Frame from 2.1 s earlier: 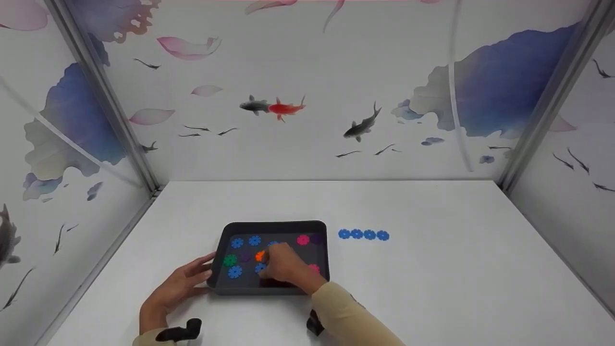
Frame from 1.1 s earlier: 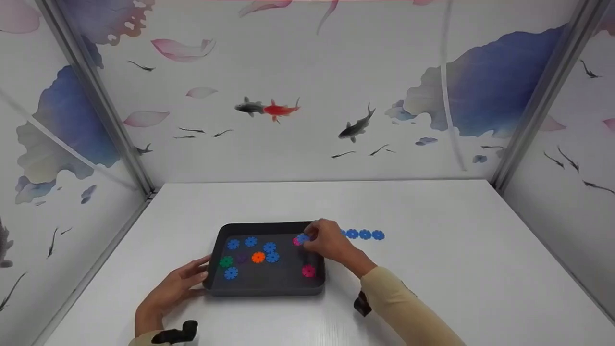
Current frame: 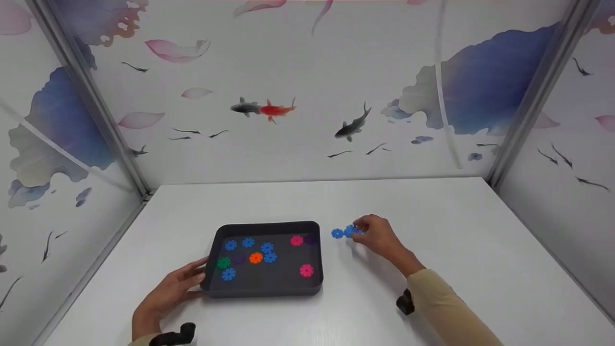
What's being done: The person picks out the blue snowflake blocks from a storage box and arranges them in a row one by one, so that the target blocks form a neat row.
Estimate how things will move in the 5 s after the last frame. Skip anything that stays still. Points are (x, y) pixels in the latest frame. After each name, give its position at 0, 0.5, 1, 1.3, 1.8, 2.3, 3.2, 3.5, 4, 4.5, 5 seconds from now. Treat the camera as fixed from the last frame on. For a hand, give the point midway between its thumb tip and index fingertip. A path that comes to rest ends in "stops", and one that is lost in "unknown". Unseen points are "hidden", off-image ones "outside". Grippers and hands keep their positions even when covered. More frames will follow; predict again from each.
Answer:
blue snowflake block: (352, 230) (370, 227) (386, 230) stops
right hand: (357, 232) (375, 228) (392, 230) (393, 235) (389, 231) (354, 229) (291, 243) (282, 248) (276, 256) (275, 259) (275, 263)

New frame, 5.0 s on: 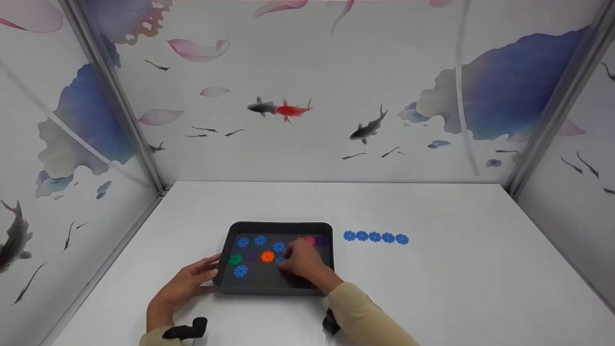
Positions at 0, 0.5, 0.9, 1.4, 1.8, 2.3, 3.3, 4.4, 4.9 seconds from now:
blue snowflake block: (281, 259) (281, 262) (281, 263) (281, 263) (283, 253) (307, 236) (373, 224) (417, 240) (414, 238)
right hand: (286, 263) (287, 264) (287, 264) (287, 265) (289, 256) (311, 238) (376, 228) (421, 242) (418, 240)

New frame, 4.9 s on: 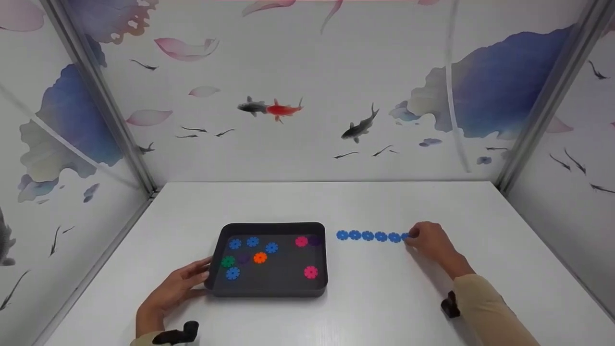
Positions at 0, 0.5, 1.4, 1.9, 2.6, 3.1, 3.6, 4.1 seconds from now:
right hand: (411, 239) (411, 238) (327, 228) (284, 240) (248, 258) (238, 268) (238, 273) (238, 273)

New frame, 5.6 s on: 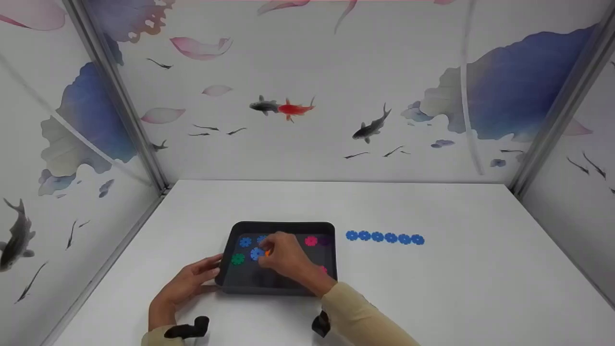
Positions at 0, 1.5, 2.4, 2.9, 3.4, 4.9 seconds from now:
blue snowflake block: (258, 254) (376, 229) (424, 230) (431, 241) stops
right hand: (265, 254) (381, 232) (428, 233) (437, 242) (438, 243) (338, 232)

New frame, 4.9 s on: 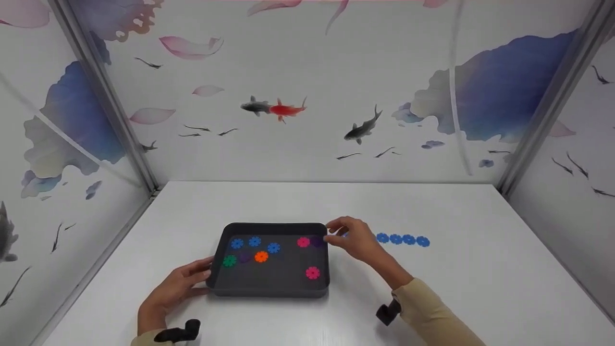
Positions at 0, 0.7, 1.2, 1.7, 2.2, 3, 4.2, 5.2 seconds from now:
blue snowflake block: (274, 248) (274, 248) (274, 248) (273, 248) (273, 248) (274, 250) (279, 246) (339, 225)
right hand: (330, 233) (289, 236) (281, 241) (279, 247) (278, 248) (279, 250) (284, 245) (341, 226)

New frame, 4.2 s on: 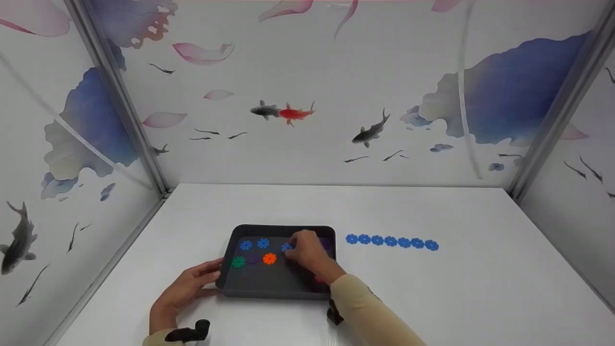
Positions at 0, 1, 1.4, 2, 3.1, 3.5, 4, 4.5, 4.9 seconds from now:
blue snowflake block: (287, 248) (347, 227) (374, 225) (416, 230) (447, 246) stops
right hand: (293, 247) (349, 229) (376, 227) (418, 234) (450, 249) (449, 250) (448, 246) (414, 213) (368, 200)

